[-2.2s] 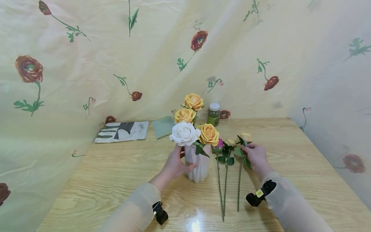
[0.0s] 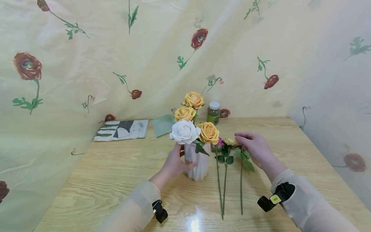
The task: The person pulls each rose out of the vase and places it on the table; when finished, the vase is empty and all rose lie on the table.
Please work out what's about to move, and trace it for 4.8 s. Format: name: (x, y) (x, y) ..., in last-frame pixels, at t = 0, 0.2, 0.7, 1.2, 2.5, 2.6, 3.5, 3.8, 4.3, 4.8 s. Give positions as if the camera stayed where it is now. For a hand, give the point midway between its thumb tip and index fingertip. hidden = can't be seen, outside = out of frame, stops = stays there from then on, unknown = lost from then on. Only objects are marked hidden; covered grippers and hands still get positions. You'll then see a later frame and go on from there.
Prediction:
yellow rose: (208, 134) (208, 134) (208, 134) (208, 134) (210, 122) (212, 120) (225, 111) (234, 107) (247, 103) (263, 104)
right hand: (241, 135) (237, 135) (228, 137) (216, 141) (214, 123) (215, 121) (232, 106) (243, 102) (262, 100) (282, 101)

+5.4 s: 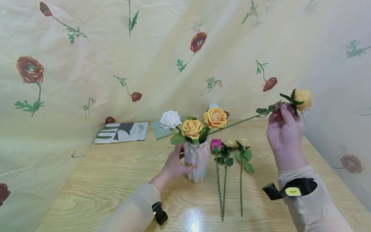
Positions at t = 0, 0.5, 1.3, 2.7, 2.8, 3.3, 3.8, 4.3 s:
yellow rose: (272, 111) (279, 118) (265, 147) (255, 164) (255, 164) (254, 164) (256, 145) (256, 145)
right hand: (292, 106) (300, 112) (274, 132) (262, 150) (262, 150) (265, 148) (250, 141) (230, 134)

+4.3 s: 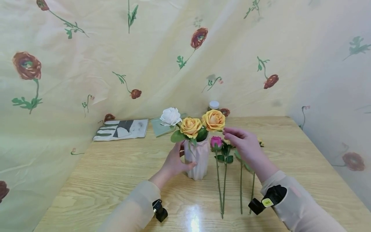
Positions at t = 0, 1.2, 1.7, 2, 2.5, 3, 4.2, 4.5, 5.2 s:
yellow rose: (213, 121) (212, 124) (211, 121) (216, 118) (219, 116) (225, 112) (223, 112) (227, 111) (246, 106)
right hand: (231, 132) (215, 130) (216, 122) (219, 115) (225, 111) (234, 105) (231, 108) (238, 103) (262, 101)

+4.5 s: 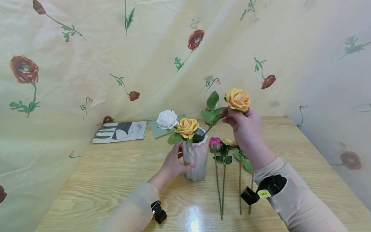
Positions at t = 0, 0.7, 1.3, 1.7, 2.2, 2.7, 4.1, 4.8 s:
yellow rose: (224, 111) (241, 108) (253, 110) (263, 114) (271, 121) (274, 132) (265, 159) (262, 161)
right hand: (234, 104) (258, 101) (273, 105) (285, 109) (295, 115) (295, 122) (279, 144) (273, 151)

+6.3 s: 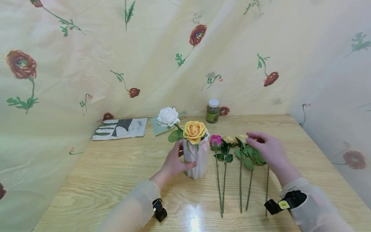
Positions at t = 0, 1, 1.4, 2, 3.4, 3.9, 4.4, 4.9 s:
yellow rose: (195, 132) (195, 132) (194, 132) (193, 132) (210, 114) (215, 112) (224, 111) (237, 107)
right hand: (253, 137) (209, 139) (203, 140) (201, 139) (211, 121) (219, 116) (230, 111) (248, 106)

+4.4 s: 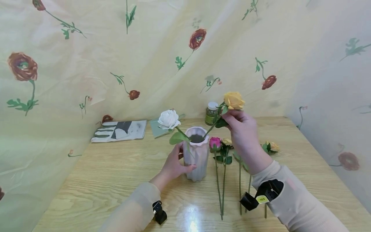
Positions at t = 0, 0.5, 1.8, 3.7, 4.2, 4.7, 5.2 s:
yellow rose: (224, 113) (236, 109) (263, 115) (284, 155) (284, 159) (278, 164) (276, 165)
right hand: (230, 113) (247, 108) (283, 109) (294, 141) (292, 146) (288, 152) (286, 153)

